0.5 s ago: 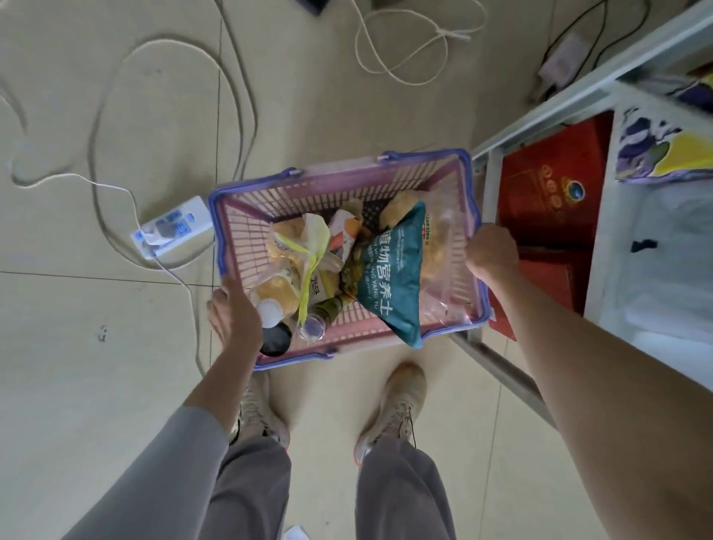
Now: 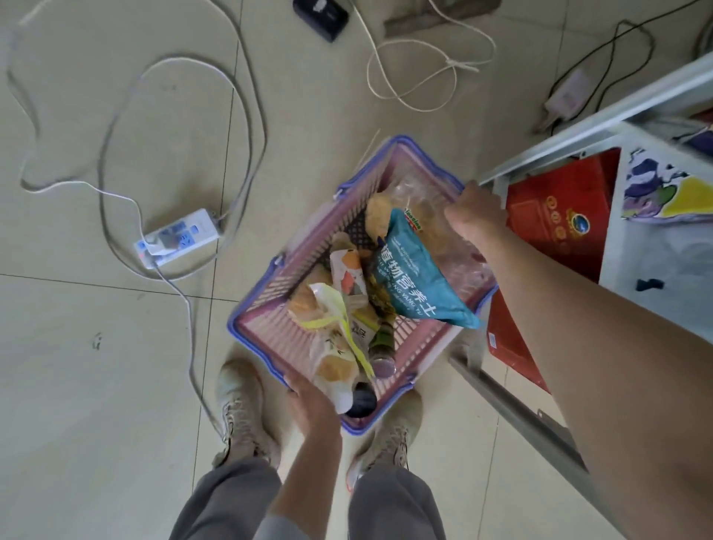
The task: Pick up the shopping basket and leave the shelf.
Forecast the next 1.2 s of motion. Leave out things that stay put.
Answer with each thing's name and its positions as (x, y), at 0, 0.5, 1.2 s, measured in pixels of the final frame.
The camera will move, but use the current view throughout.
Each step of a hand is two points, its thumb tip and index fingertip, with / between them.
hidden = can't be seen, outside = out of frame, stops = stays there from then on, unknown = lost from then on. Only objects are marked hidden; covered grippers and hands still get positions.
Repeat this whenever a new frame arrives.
pink shopping basket with groceries: (365, 284) (390, 282) (400, 287)
left hand: (288, 375)/(298, 386) (357, 394)/(371, 408) (379, 398)/(387, 417)
right hand: (455, 207)/(467, 196) (424, 182)/(429, 148) (414, 185)/(416, 161)

